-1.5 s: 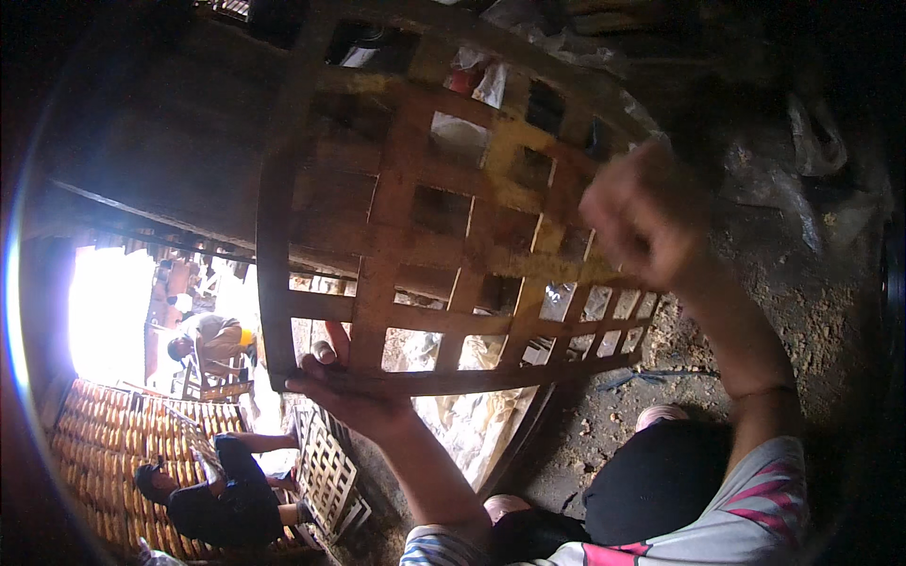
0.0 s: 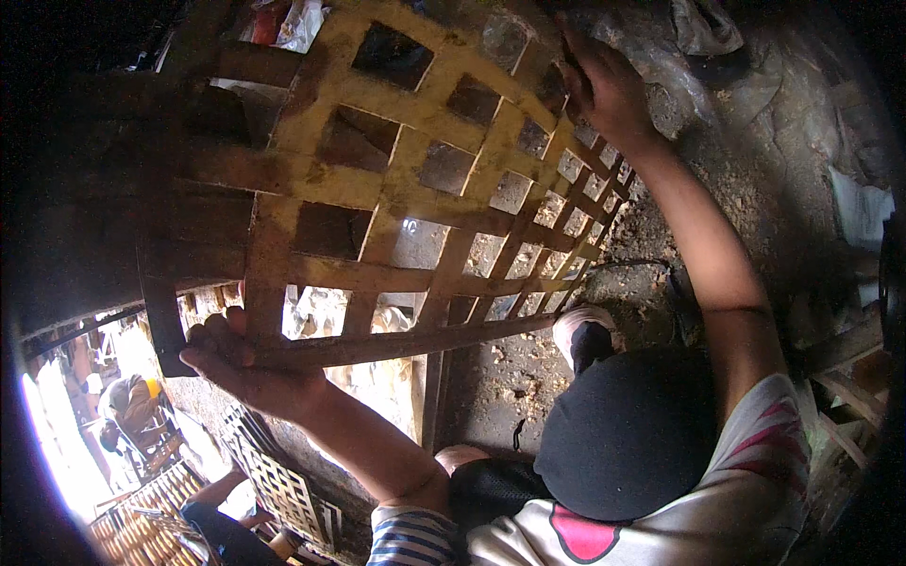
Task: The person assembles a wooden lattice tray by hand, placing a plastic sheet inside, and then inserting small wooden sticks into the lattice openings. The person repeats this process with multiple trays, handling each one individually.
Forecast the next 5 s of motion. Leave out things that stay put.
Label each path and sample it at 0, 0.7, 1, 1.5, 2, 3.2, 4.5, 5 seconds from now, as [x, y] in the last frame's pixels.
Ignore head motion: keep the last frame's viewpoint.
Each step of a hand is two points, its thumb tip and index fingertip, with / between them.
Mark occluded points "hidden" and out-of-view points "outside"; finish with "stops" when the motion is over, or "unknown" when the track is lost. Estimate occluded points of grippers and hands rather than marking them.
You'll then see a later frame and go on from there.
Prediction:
yellowish woven wooden lattice tray: [425, 191] [425, 192] [426, 195] [413, 165] [391, 173] [412, 159] [410, 161] [419, 167]
left hand: [188, 357]/[213, 338] [186, 343]/[224, 347] [185, 348]/[218, 342] [201, 325]/[217, 299] [201, 353]/[232, 354] [196, 321]/[230, 322] [196, 321]/[227, 321] [194, 314]/[215, 284]
right hand: [563, 69]/[558, 22] [593, 96]/[597, 47] [591, 104]/[609, 70] [617, 75]/[606, 58] outside [644, 21]/outside [543, 18]/outside [575, 44]/[573, 18]

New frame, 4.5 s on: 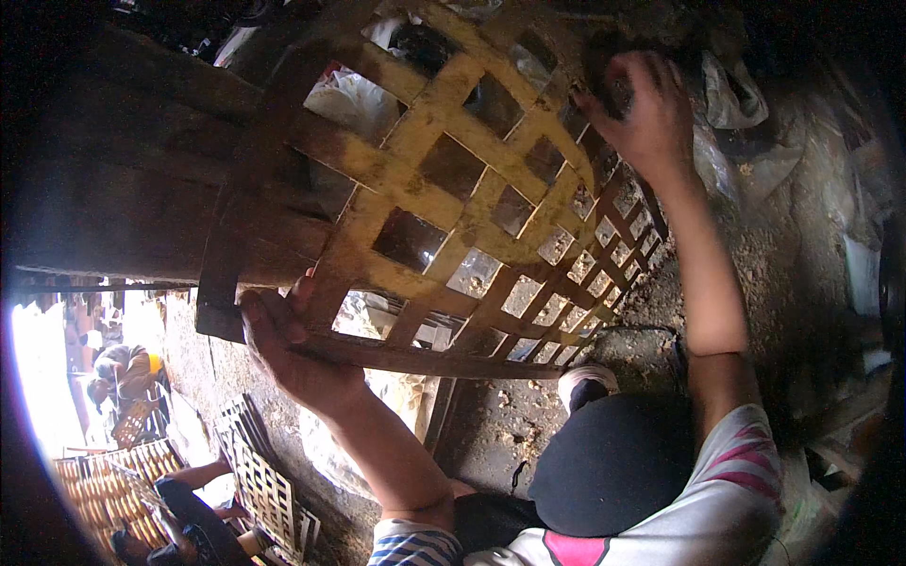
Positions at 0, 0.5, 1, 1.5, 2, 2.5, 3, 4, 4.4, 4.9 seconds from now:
yellowish woven wooden lattice tray: [460, 212] [467, 214] [473, 200] [505, 203] [509, 202] [508, 197] [500, 179] [368, 404] [374, 402] [365, 384]
left hand: [246, 306]/[276, 313] [248, 300]/[272, 278] [281, 291]/[286, 273] [294, 267]/[288, 233] [292, 253]/[286, 225] [305, 234]/[296, 210] [264, 306]/[257, 288] [400, 505]/[409, 501] [416, 502]/[406, 506] outside
right hand: [586, 94]/[614, 60] [612, 117]/[613, 91] [562, 125]/[552, 78] [596, 146]/[592, 111] [595, 165]/[595, 134] [599, 166]/[601, 140] [674, 129]/[672, 110] [270, 374]/[262, 344] [371, 347]/[361, 330] [449, 324]/[439, 318]

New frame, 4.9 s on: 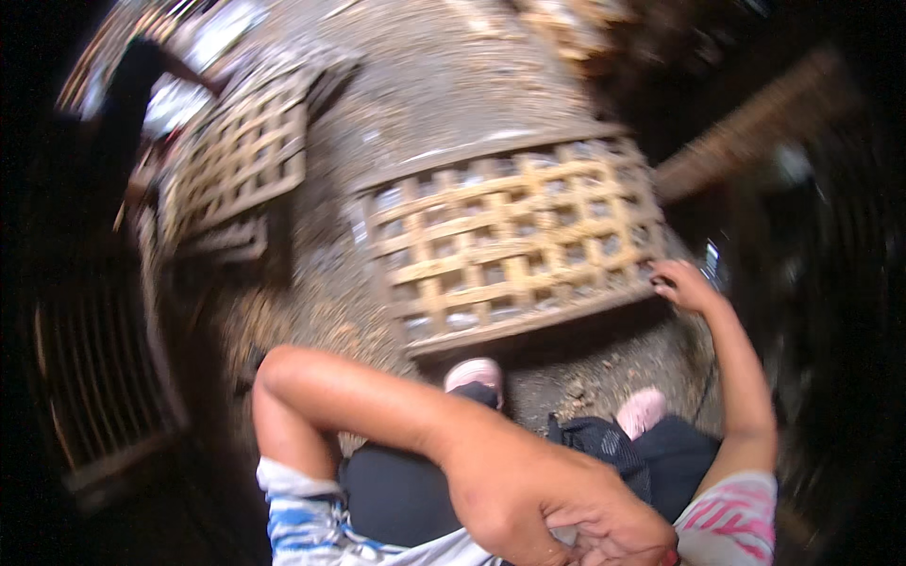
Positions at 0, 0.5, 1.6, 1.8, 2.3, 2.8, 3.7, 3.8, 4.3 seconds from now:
black plastic sheet: hidden hidden [819, 213] [833, 243] [861, 359] [847, 355] [837, 316] [832, 314] [834, 304]
left hand: outside [800, 474]/[801, 470] [810, 361]/[809, 359] [810, 330]/[812, 331] [851, 391]/[867, 325] [873, 321]/[880, 294] unknown
right hand: [660, 290]/[656, 278] [721, 356]/[720, 350] [827, 242]/[835, 234] [882, 292]/[885, 281] unknown

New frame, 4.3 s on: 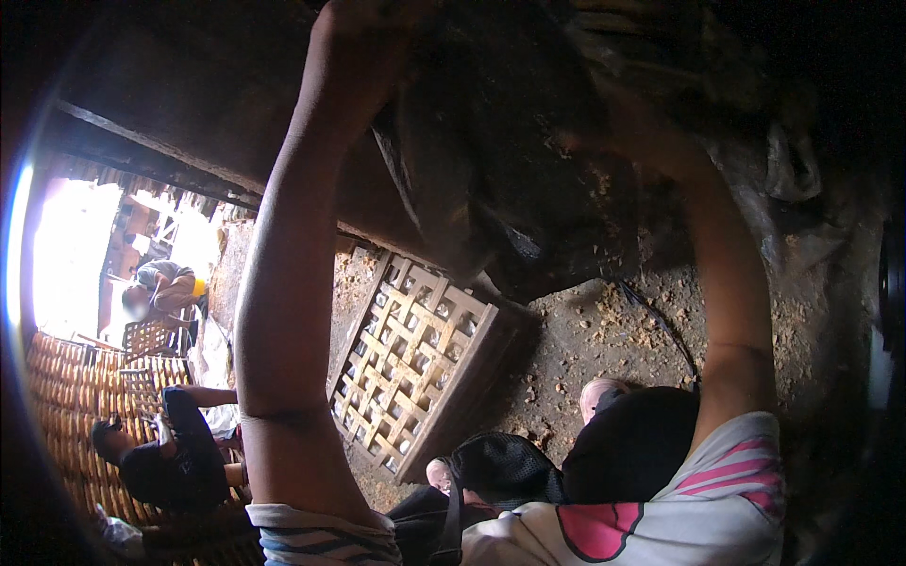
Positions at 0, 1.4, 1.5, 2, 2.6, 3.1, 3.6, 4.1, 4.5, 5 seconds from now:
black plastic sheet: [510, 156] [487, 151] [484, 151] [468, 159] [468, 204] [589, 271] [553, 252] [539, 219] [528, 151] [523, 161]
left hand: outside/[416, 15] [407, 3]/[407, 11] [383, 10]/[384, 12] [315, 32]/[316, 24] [289, 204]/[283, 188] [540, 237]/[532, 229] [554, 182]/[537, 165] [485, 109]/[481, 116] [359, 36]/[347, 38] outside
right hand: [567, 142]/[564, 89] [556, 134]/[555, 114] [551, 136]/[555, 117] [611, 207]/[614, 173] [625, 188]/[626, 164] [631, 177]/[616, 162] [560, 183]/[562, 138] [589, 169]/[598, 132] [638, 47]/[634, 22] [580, 107]/[581, 58]

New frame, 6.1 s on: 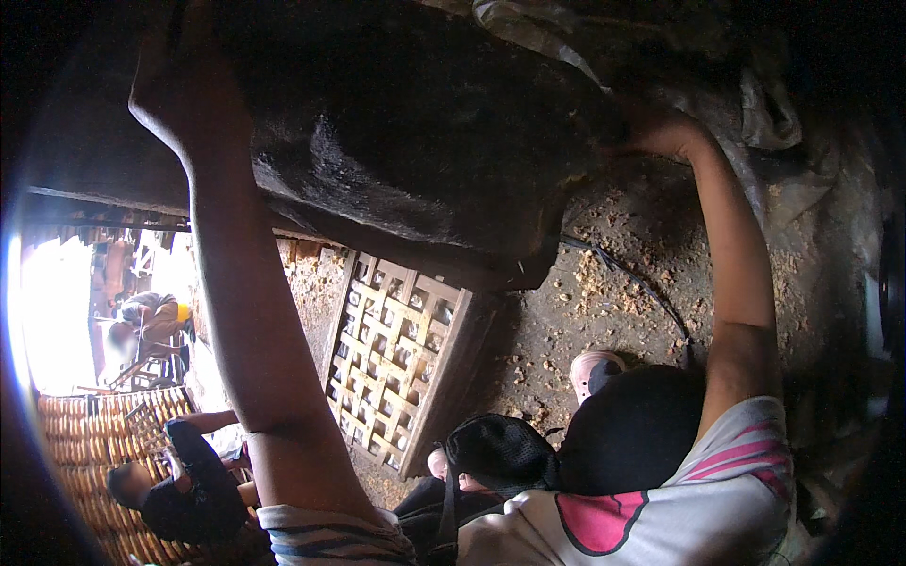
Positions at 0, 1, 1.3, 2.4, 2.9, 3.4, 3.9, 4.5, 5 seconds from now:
black plastic sheet: [418, 141] [556, 197] [546, 186] [547, 158] [531, 146] [510, 157] [341, 319] [391, 374] [398, 373]
left hand: [203, 22]/[192, 25] [552, 123]/[528, 83] [521, 68]/[518, 59] [438, 11]/outside [423, 6]/outside [305, 3]/outside [220, 332]/[221, 310] [314, 411]/[328, 399] [320, 408]/[310, 389]
right hand: [597, 134]/[599, 94] [569, 89]/[562, 72] [606, 123]/[590, 70] [607, 120]/[602, 44] [594, 101]/[599, 45] [633, 86]/[640, 48] [337, 374]/[309, 312] [398, 482]/[378, 471] [427, 330]/[414, 305]

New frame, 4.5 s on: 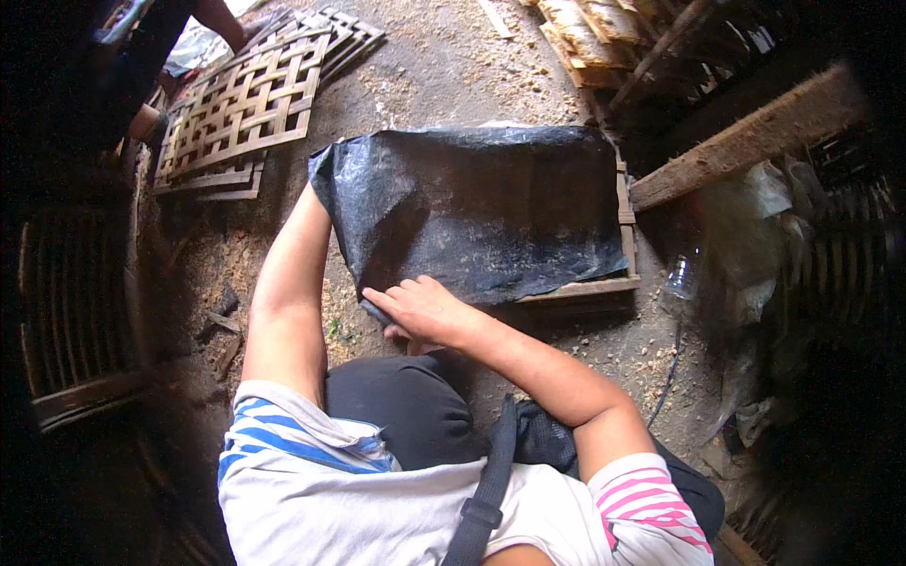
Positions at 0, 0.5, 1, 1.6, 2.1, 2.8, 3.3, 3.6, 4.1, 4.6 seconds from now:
brown woven wooden lattice tray: [243, 106] [243, 106] [236, 106] [161, 95] [162, 212] [100, 102] [618, 68] [754, 143] [762, 231] [621, 159]
left hand: [343, 131]/[365, 138] [374, 143]/[391, 115] [328, 122]/[318, 102] [108, 101]/[100, 105] [59, 256]/[58, 256] unknown
right hand: [394, 330]/[379, 291] [562, 240]/[584, 217] [603, 248]/[623, 233] [615, 242]/[631, 228] [600, 199]/[611, 186] [593, 207]/[583, 198] [616, 208]/[610, 189] [671, 225]/[663, 210] [677, 205]/[671, 190] [683, 337]/[673, 321]

